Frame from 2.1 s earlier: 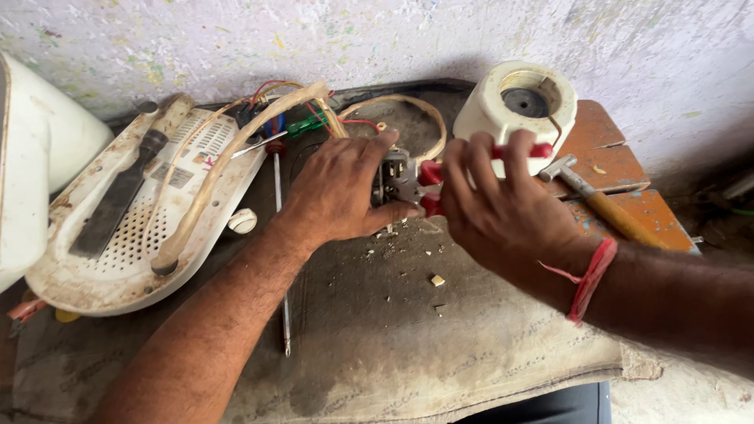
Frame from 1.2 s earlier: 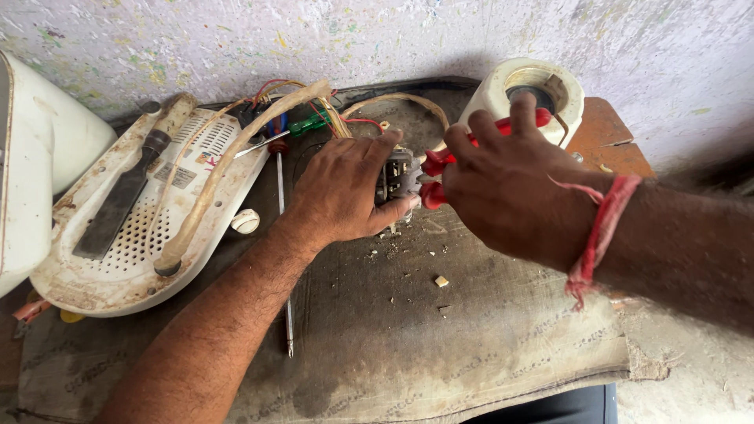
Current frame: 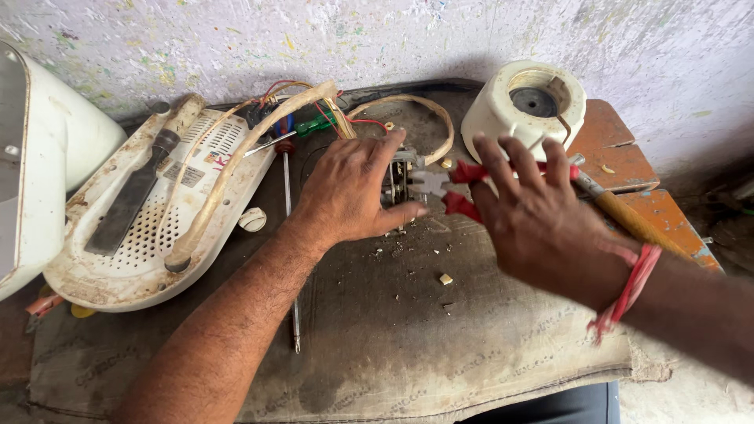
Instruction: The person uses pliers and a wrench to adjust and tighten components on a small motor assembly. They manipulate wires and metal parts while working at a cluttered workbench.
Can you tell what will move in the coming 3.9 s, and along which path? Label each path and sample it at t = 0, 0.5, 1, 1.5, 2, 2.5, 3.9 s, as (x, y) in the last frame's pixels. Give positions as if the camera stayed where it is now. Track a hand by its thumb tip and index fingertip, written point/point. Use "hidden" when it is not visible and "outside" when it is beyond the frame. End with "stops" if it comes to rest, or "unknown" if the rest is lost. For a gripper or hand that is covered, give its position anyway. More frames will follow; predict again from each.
red-handled pliers: (483, 192) (464, 167) (456, 156) (491, 199) (471, 177) (450, 151) (509, 213)
left hand: (421, 212)/(394, 129) (411, 202)/(394, 129) (417, 208)/(397, 128) (419, 217)/(396, 130) (412, 201)/(395, 130) (408, 195)/(398, 127) (417, 226)/(402, 147)
right hand: (497, 211)/(474, 170) (481, 201)/(470, 168) (492, 212)/(471, 179) (505, 226)/(490, 190) (482, 212)/(476, 177) (484, 210)/(462, 181) (493, 248)/(505, 207)

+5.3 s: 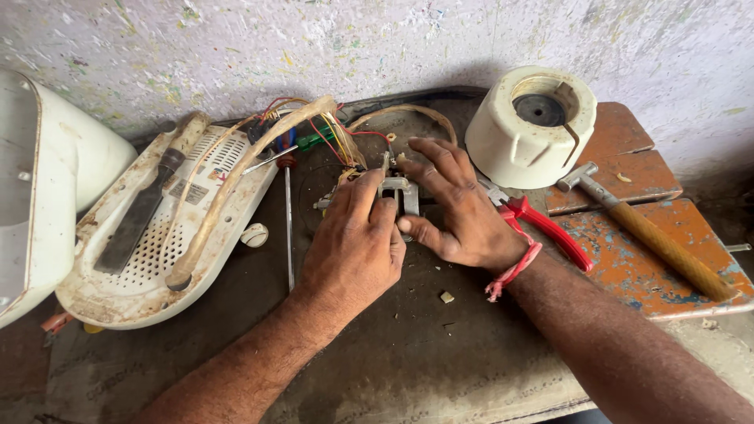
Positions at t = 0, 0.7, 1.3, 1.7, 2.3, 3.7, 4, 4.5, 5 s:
left hand: (395, 227)/(386, 202) (397, 229)/(386, 196) (400, 218)/(385, 205) (402, 218)/(392, 203) (374, 258)/(364, 166) (299, 223)/(307, 195) (316, 222)/(318, 197) (353, 234)/(344, 211) (366, 244)/(361, 227)
right hand: (400, 226)/(400, 158) (407, 229)/(398, 174) (408, 226)/(397, 168) (409, 227)/(398, 171) (408, 255)/(403, 161) (390, 236)/(404, 167) (410, 200)/(417, 158) (424, 178)/(424, 164) (422, 181)/(423, 162)

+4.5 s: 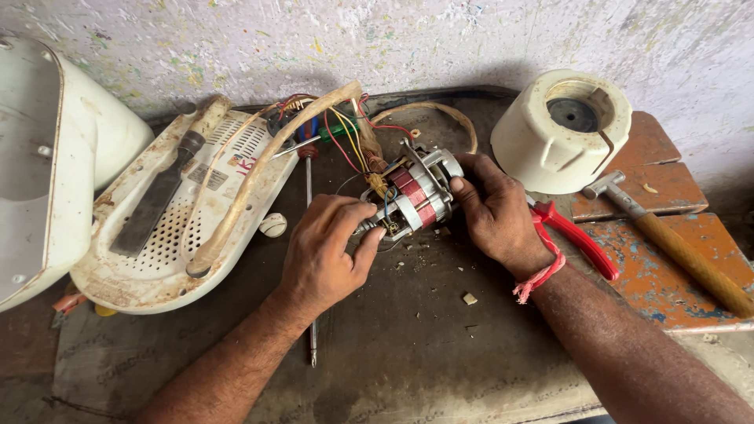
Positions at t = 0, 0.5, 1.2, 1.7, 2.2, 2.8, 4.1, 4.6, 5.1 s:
left hand: (377, 233)/(369, 209) (390, 244)/(387, 226) (387, 251)/(391, 230) (394, 249)/(391, 219) (392, 237)/(389, 214) (392, 242)/(389, 216) (391, 236)/(382, 197) (388, 237)/(377, 199) (383, 214)/(373, 210)
right hand: (452, 178)/(450, 164) (449, 182)/(449, 162) (451, 181)/(451, 161) (463, 184)/(469, 152) (430, 259)/(396, 231) (441, 268)/(395, 238) (404, 246)/(399, 199) (399, 243)/(392, 202) (397, 231)/(394, 200)

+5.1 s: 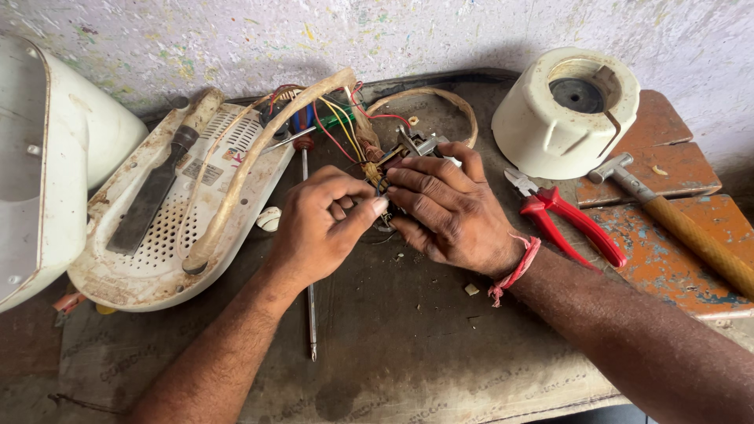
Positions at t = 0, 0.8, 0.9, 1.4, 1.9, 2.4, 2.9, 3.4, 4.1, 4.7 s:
left hand: (381, 205)/(371, 202) (382, 191)/(374, 197) (372, 179)/(366, 189) (387, 245)/(383, 216) (400, 234)/(389, 218) (332, 174)/(330, 180) (318, 175)/(315, 162) (322, 199)/(325, 180) (380, 215)/(361, 196) (432, 213)/(440, 132)
right hand: (396, 223)/(391, 191) (394, 223)/(396, 190) (397, 225)/(396, 192) (405, 230)/(396, 193) (405, 229)/(396, 193) (406, 231)/(400, 195) (405, 229)/(399, 194) (406, 234)/(400, 197) (428, 227)/(433, 138) (465, 159)/(454, 143)

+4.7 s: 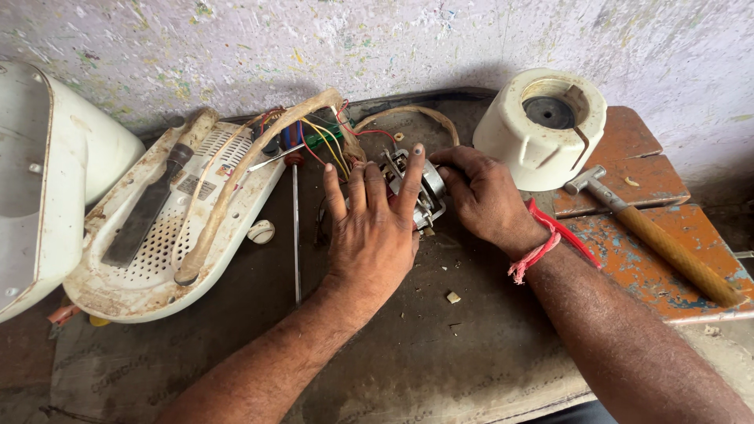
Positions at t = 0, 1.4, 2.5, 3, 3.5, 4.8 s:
small electric motor with wires: (398, 197) (366, 220) (394, 206) stops
left hand: (414, 223)/(417, 147) (308, 207)/(307, 209) (359, 244)/(339, 195) (336, 235)/(326, 211) (350, 237)/(346, 209) (348, 248)/(353, 218)
right hand: (444, 171)/(434, 156) (395, 269)/(391, 175) (427, 228)/(416, 175) (419, 223)/(416, 177) stops

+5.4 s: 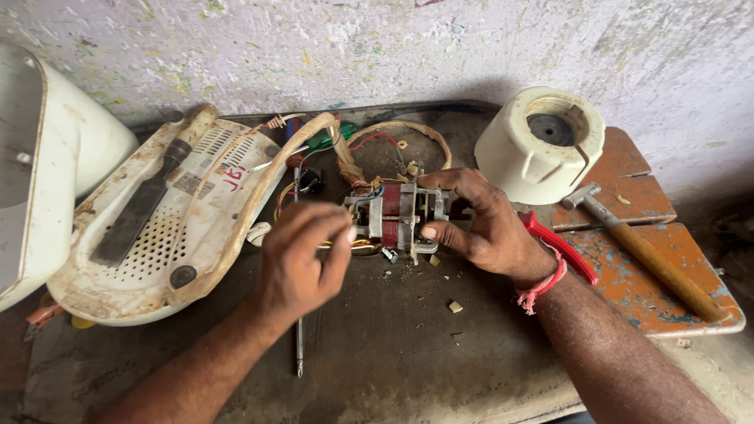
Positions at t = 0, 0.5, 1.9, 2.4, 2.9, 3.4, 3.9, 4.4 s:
left hand: (348, 231)/(350, 217) (361, 208)/(361, 198) (349, 176)/(352, 169) (359, 221)/(350, 214) (322, 205)/(315, 190) (390, 248)/(383, 201) stops
right hand: (425, 233)/(426, 184) (425, 235)/(425, 185) (423, 237)/(424, 187) (424, 234)/(422, 185) (423, 234)/(424, 185) (447, 213)/(452, 164) (656, 336)/(586, 294) (694, 321)/(647, 303)

